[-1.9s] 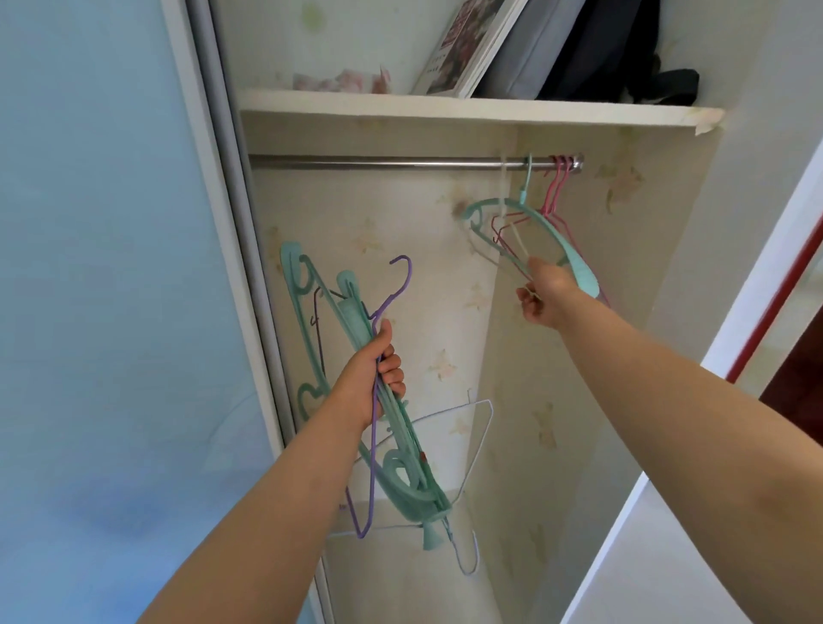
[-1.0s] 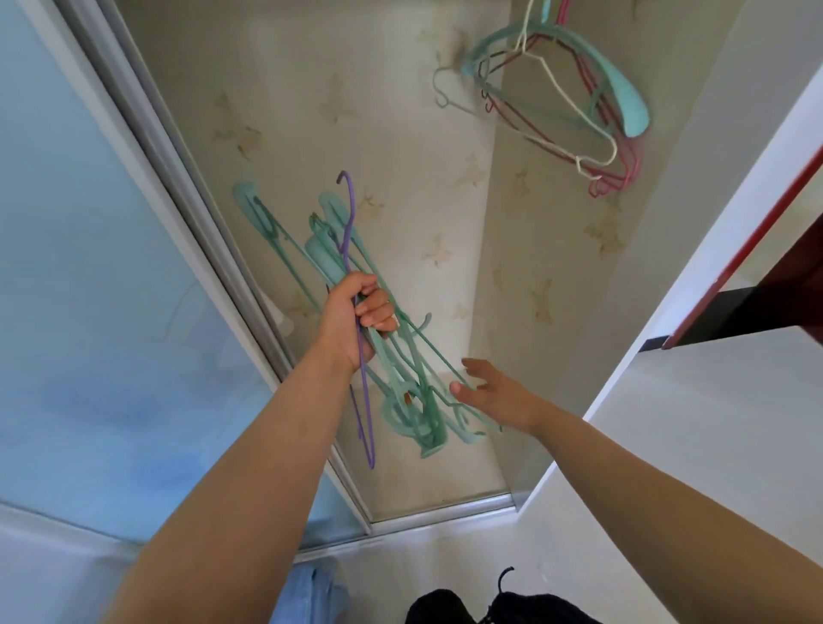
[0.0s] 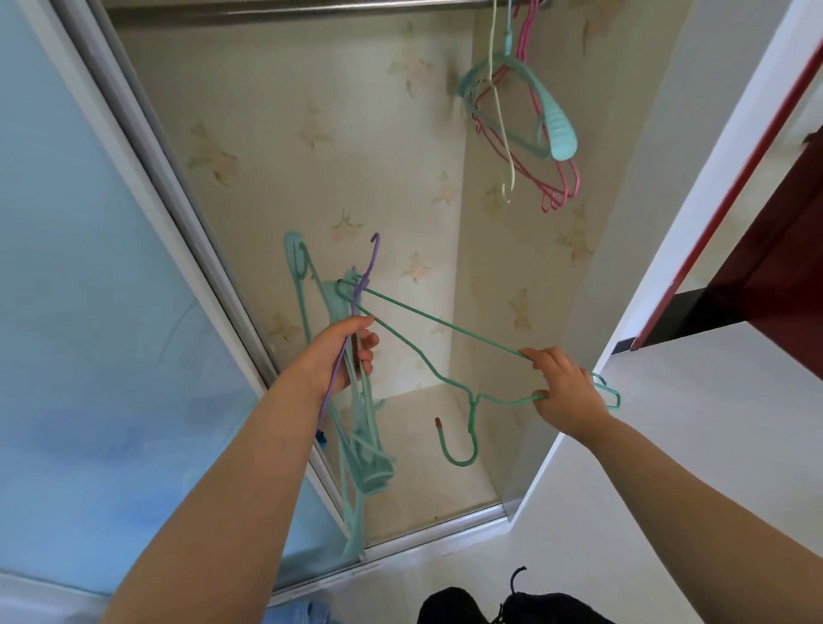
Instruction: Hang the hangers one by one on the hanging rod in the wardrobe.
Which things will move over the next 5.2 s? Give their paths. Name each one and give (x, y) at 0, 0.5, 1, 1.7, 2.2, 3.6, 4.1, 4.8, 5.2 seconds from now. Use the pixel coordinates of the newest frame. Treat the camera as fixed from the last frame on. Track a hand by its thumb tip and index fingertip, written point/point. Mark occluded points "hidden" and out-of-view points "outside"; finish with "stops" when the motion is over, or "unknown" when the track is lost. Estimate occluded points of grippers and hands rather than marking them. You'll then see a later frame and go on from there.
green wire hanger: (463, 360) (478, 367) (503, 380) (543, 379) (488, 338) (469, 131) stops
teal plastic hanger: hidden (391, 392) (397, 393) hidden hidden (411, 310) (433, 316) (435, 317) (439, 350)
purple wire hanger: (347, 341) (352, 354) (357, 372) (348, 378) (354, 363) (370, 327) (323, 362) (352, 378) (340, 364)
teal plastic hanger: (321, 360) (352, 341) (370, 353) (360, 359) (351, 343) (337, 291) (310, 330) (316, 332) (318, 301)
teal plastic hanger: (356, 392) (371, 405) (356, 398) (357, 398) (363, 370) (354, 329) (328, 357) (347, 365) (335, 350)
left hand: (377, 322)/(370, 332) (383, 332)/(388, 331) (391, 319)/(392, 333) (377, 319)/(372, 325) (363, 301)/(364, 304) (355, 256)/(365, 252) (322, 284)/(317, 296) (349, 301)/(349, 306) (341, 275)/(355, 300)
right hand: (544, 398)/(521, 353) (553, 404)/(532, 366) (572, 413)/(565, 373) (598, 411)/(603, 364) (487, 389)/(490, 366) (417, 296)/(425, 317) (501, 303)/(503, 322) (471, 333)/(497, 315) (474, 385)/(481, 376)

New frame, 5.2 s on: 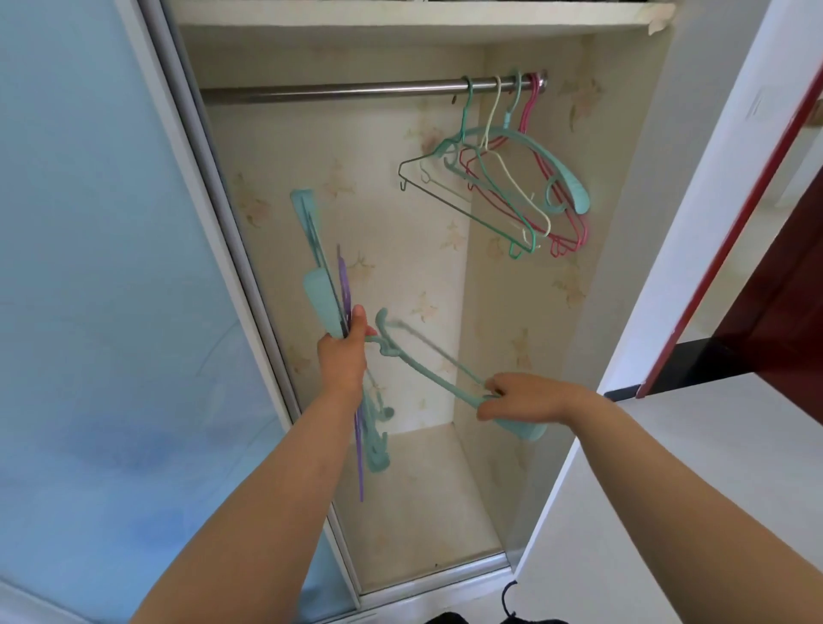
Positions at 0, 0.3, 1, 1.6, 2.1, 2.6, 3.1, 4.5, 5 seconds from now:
teal plastic hanger: (444, 373) (446, 411) (463, 307) (446, 152) (495, 157) (505, 160) stops
purple wire hanger: (354, 386) (354, 392) (342, 381) (366, 304) (370, 314) (408, 312) (385, 338) (444, 181) (481, 192)
teal plastic hanger: (337, 328) (339, 327) (325, 356) (347, 265) (357, 282) (380, 284) (359, 313) (367, 265) (391, 296)
teal plastic hanger: (350, 373) (351, 372) (339, 373) (357, 298) (360, 308) (386, 310) (379, 332) (361, 291) (362, 302)
left hand: (359, 306)/(369, 329) (364, 309)/(368, 331) (334, 323)/(334, 325) (354, 235)/(354, 226) (360, 248)/(362, 241) (388, 252)/(389, 245) (374, 278)/(384, 275) (355, 201)/(381, 220) (370, 232)/(376, 233)
right hand: (475, 410)/(482, 403) (494, 371)/(491, 389) (513, 282)/(510, 298) (468, 143)/(467, 167) (511, 157)/(505, 178) (399, 344)/(406, 332) (437, 340)/(444, 364) (481, 175)/(471, 180) (501, 203)/(513, 193)

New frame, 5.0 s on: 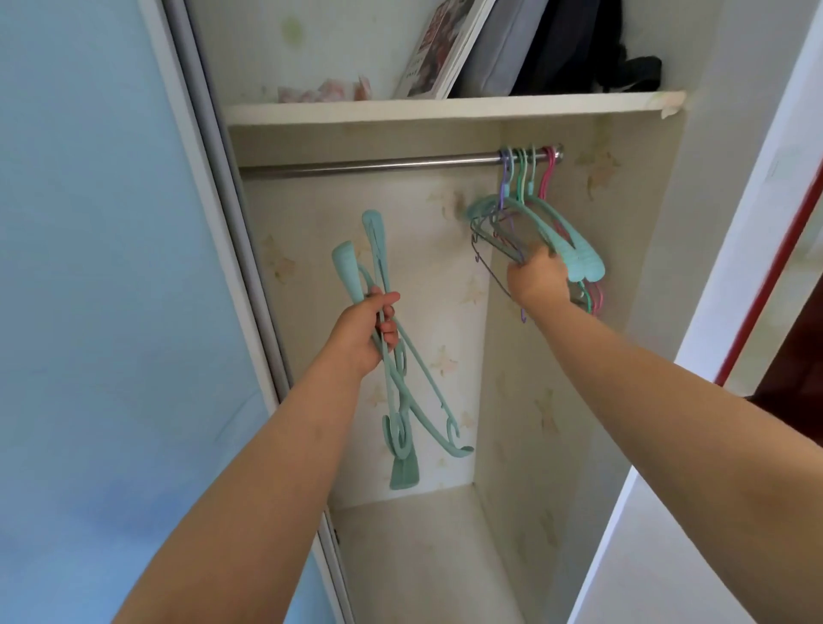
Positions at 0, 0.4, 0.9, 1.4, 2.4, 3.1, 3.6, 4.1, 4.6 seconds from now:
purple wire hanger: (502, 257) (505, 277) stops
teal plastic hanger: (411, 360) (415, 370) (425, 390) (433, 397) (428, 402) (476, 450) (507, 411) (485, 439) (473, 429)
teal plastic hanger: (382, 367) (394, 384) (402, 385) (404, 397) (470, 397) (399, 371) (379, 449) (381, 419) (381, 385)
left hand: (392, 297)/(398, 297) (384, 316)/(400, 314) (405, 326)/(409, 332) (373, 325)/(393, 357) (508, 420)/(494, 444) (373, 309)/(393, 342) (390, 386)/(396, 386) (401, 382)/(416, 373) (395, 346)/(411, 341)
right hand: (522, 268)/(533, 258) (439, 383)/(445, 398) (457, 425)/(458, 446) (462, 440)/(461, 462) (485, 444)/(469, 453) (522, 493)/(522, 504) (567, 467)/(556, 465) (494, 498)/(515, 479) (541, 429)/(528, 436)

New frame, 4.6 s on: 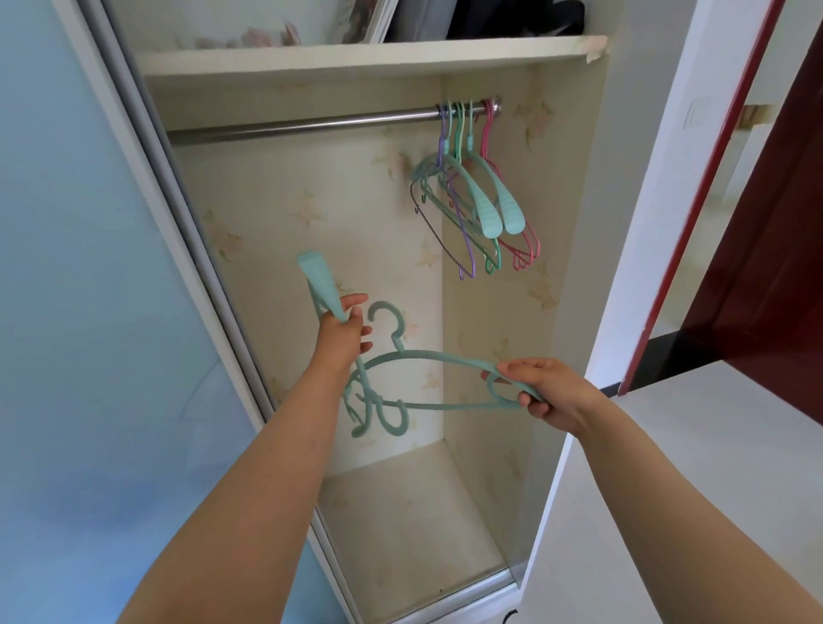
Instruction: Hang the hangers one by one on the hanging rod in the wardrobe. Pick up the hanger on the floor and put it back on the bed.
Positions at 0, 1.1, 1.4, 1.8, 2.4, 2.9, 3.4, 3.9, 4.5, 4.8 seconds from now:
teal plastic hanger: (437, 380) (451, 192) (430, 192) (430, 192) (430, 192) (430, 192) hidden hidden hidden hidden
teal plastic hanger: (345, 347) (368, 326) (359, 300) (364, 221) (415, 187) (426, 202) hidden hidden hidden hidden
left hand: (354, 308)/(370, 302) (276, 239)/(298, 255) (254, 253)/(280, 254) (316, 203)/(332, 215) (354, 249)/(368, 252) (503, 425)/(510, 427) outside outside outside outside
right hand: (497, 367)/(487, 376) (467, 181)/(464, 196) (440, 263)/(441, 306) (448, 233)/(459, 269) (440, 191)/(440, 214) (560, 425)/(559, 426) outside outside outside outside

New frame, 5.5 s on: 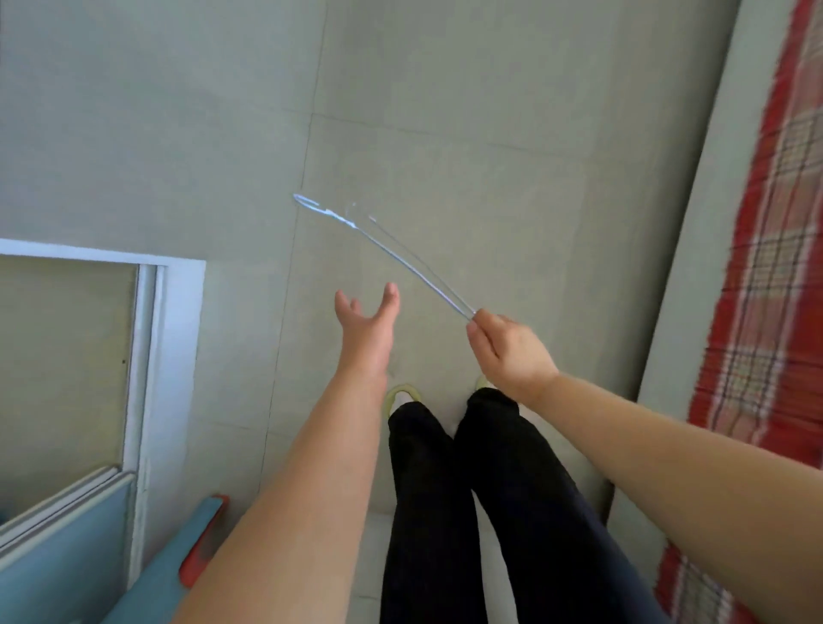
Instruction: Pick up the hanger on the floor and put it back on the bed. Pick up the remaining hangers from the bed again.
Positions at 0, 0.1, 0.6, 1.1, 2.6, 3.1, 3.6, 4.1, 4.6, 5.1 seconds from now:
light blue wire hanger: (392, 264) (425, 254) (813, 142) outside outside outside outside hidden hidden hidden
left hand: (389, 280)/(340, 287) (408, 243)/(349, 253) outside outside outside outside unknown
right hand: (470, 323)/(482, 343) (537, 319)/(566, 354) outside outside outside outside unknown

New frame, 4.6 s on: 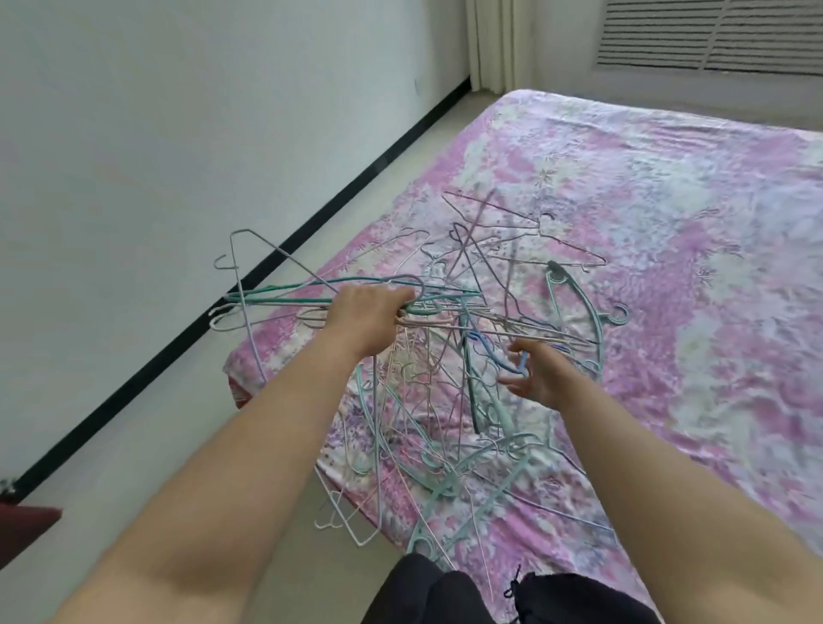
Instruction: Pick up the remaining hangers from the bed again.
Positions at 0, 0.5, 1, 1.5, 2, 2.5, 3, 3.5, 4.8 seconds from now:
bunch of assorted hangers: (392, 315) (411, 310) (342, 332) (429, 349) (455, 384) (442, 355) (399, 358) (394, 314) (332, 247)
dark blue wire hanger: hidden (549, 258) (614, 322) (584, 330) stops
left hand: (384, 310)/(411, 297) (378, 333)/(388, 325) (346, 320)/(344, 323) (429, 322)/(436, 343) (477, 374)/(475, 380) (458, 366)/(460, 366) (411, 363)/(415, 357) (409, 329)/(407, 322) (356, 261)/(359, 259)
right hand: (507, 347)/(503, 352) (536, 253)/(535, 260) (570, 290)/(564, 309) (452, 380)/(468, 399) (447, 412)/(455, 412) (488, 332)/(496, 336) (557, 224)/(580, 257) (592, 408)/(587, 391) (565, 295)/(536, 307)

